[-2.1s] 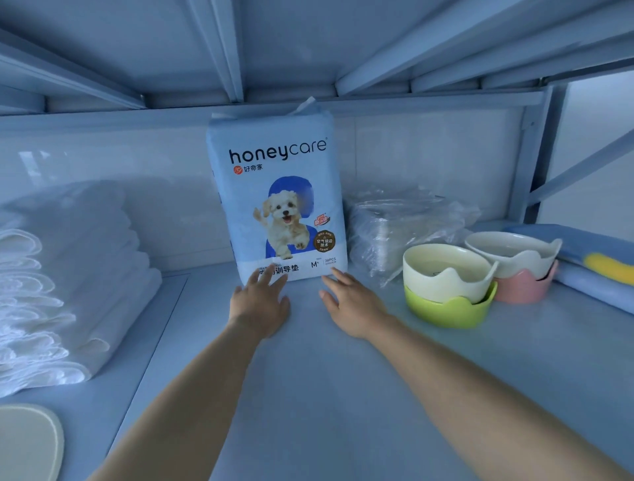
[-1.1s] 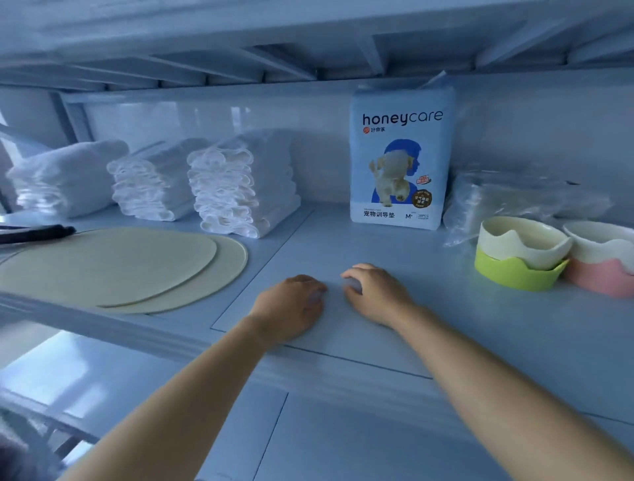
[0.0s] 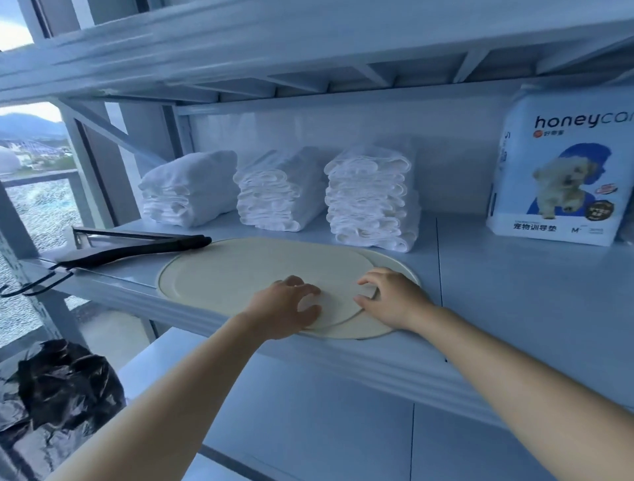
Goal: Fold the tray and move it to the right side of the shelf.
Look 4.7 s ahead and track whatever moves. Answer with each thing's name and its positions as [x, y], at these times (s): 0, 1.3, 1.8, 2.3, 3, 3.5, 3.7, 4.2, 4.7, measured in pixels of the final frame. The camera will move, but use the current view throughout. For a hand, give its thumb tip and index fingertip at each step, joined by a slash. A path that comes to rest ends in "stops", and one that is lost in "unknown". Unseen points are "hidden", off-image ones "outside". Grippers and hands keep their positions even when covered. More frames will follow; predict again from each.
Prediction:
cream oval silicone tray mats: [277, 278] [270, 282] [339, 297] [421, 312] [426, 312] [429, 319] [404, 309] [388, 301] [407, 287]
left hand: [320, 306]/[320, 290] [366, 292]/[380, 282] [490, 311]/[496, 299] outside outside [471, 285]/[486, 290] [395, 287]/[410, 290] [323, 282]/[338, 282] [404, 327]/[420, 304]
right hand: [353, 297]/[356, 283] [412, 288]/[407, 267] [549, 306]/[524, 278] outside outside [588, 319]/[567, 294] [515, 298]/[501, 291] [417, 302]/[412, 285] [454, 299]/[449, 292]

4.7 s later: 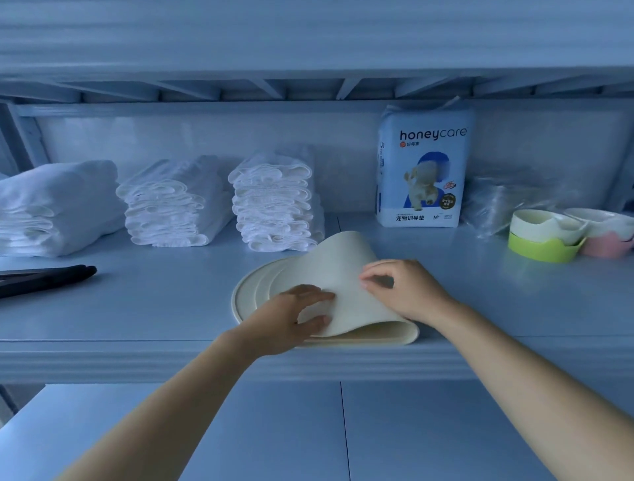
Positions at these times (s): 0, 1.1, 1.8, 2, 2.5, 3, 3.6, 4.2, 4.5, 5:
cream oval silicone tray mats: [322, 283] [327, 277] [302, 288] [300, 288] [304, 286] [311, 284] [352, 271] [429, 273] [448, 295] [431, 294]
left hand: [327, 318]/[336, 294] [317, 308]/[345, 299] [265, 317]/[289, 310] [268, 334]/[288, 314] [315, 341]/[320, 314] [334, 342]/[336, 308] [415, 315]/[399, 286] [488, 275]/[477, 269] [461, 261]/[461, 251] [451, 262]/[455, 252]
right hand: [363, 284]/[359, 279] [361, 315]/[359, 293] [327, 340]/[327, 306] [326, 342]/[325, 308] [337, 344]/[332, 308] [376, 327]/[354, 305] [441, 288]/[416, 282] [521, 276]/[497, 267] [510, 262]/[495, 262] [482, 263]/[482, 266]

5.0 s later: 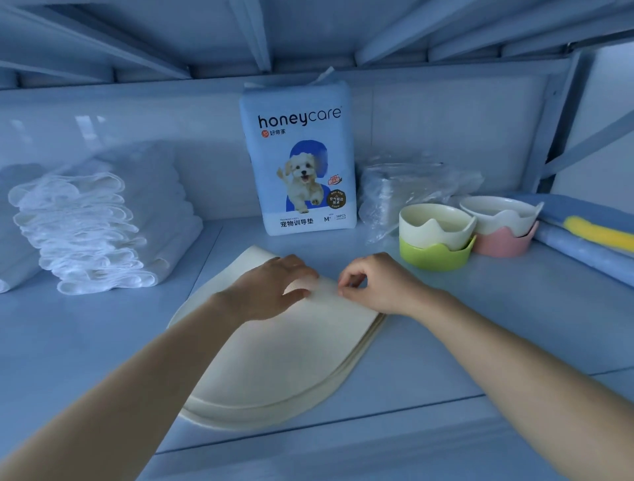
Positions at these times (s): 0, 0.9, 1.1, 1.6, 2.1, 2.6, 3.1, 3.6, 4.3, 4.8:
cream oval silicone tray mats: [277, 339] [288, 336] [308, 315] [326, 289] [323, 284] [322, 280] [321, 281] [322, 281] [316, 265] [318, 267]
left hand: [307, 289]/[318, 273] [306, 274]/[304, 259] [313, 244]/[310, 230] [295, 237]/[305, 222] [304, 253]/[317, 247] [310, 258]/[316, 246] [300, 257]/[291, 235] [300, 256]/[293, 233] [325, 280]/[341, 269] [319, 320]/[333, 290]
right hand: [339, 290]/[342, 292] [342, 276]/[339, 263] [353, 246]/[349, 236] [357, 226]/[347, 216] [352, 249]/[344, 240] [344, 258]/[344, 243] [341, 260]/[343, 242] [348, 257]/[347, 241] [339, 277]/[329, 269] [347, 318]/[331, 283]

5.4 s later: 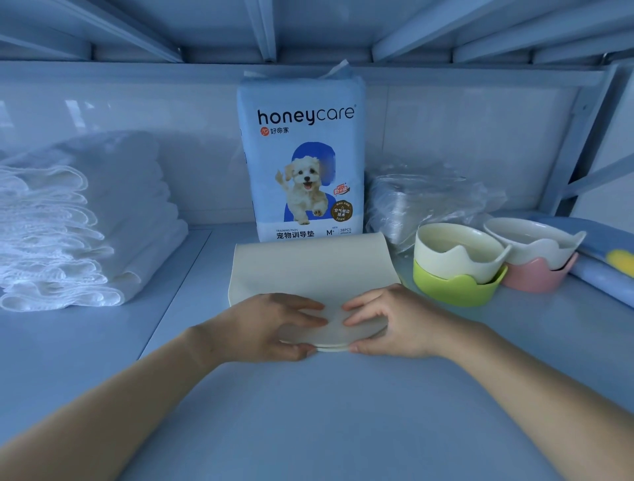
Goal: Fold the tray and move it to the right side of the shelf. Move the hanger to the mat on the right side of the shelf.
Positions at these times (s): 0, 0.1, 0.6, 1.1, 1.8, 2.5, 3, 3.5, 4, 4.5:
cream oval silicone tray mats: [317, 284] [317, 282] [315, 279] [316, 276] [312, 269] [308, 277] [314, 265] stops
left hand: [313, 348]/[329, 319] [312, 344]/[326, 322] [295, 334]/[320, 314] [290, 318]/[323, 312] [278, 309]/[311, 294] [305, 331]/[317, 321] [252, 326]/[253, 307] [79, 398]/[88, 370] outside outside
right hand: [347, 346]/[338, 316] [346, 342]/[338, 318] [348, 336]/[342, 318] [359, 329]/[348, 312] [351, 316]/[341, 301] [341, 327]/[340, 315] [285, 332]/[277, 316] [129, 389]/[120, 370] outside outside

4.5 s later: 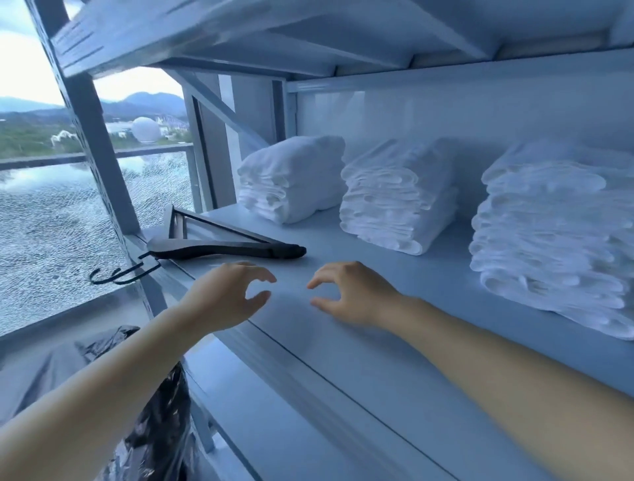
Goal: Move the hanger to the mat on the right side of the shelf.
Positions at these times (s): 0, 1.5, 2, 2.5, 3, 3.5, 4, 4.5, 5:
bunch of black clothes hangers: [208, 243] [214, 247] [260, 268] [364, 313] [543, 435] [564, 430] [541, 407] [520, 401] [594, 452]
left hand: [270, 289]/[278, 278] [269, 265]/[266, 257] [337, 295]/[335, 281] [472, 367]/[464, 346] outside outside/[632, 461] [435, 348]/[515, 379] [423, 365]/[493, 378] [500, 403]/[558, 423]
right hand: [310, 298]/[307, 285] [285, 265]/[291, 244] [350, 294]/[355, 279] [494, 380]/[497, 349] outside outside outside outside outside

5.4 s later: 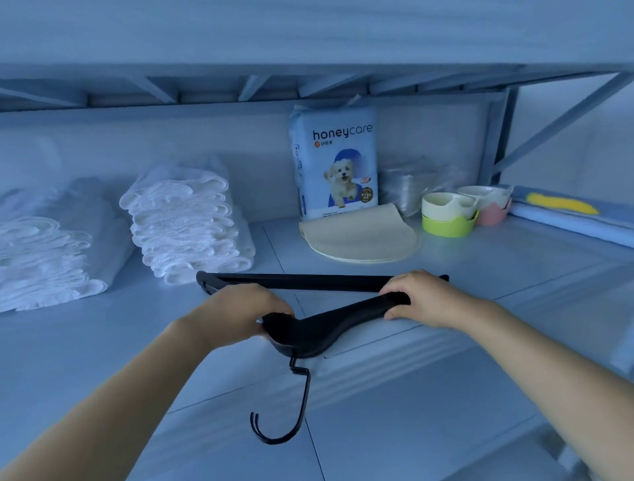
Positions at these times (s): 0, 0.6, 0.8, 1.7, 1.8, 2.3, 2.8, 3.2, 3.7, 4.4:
bunch of black clothes hangers: [312, 317] [578, 288] outside outside outside outside outside outside outside outside
left hand: [274, 330]/[293, 325] [524, 288]/[548, 286] [598, 285]/[624, 284] [600, 193]/[627, 199] [593, 188]/[625, 193] outside outside outside outside outside
right hand: [381, 313]/[375, 295] outside outside outside outside outside outside outside outside outside

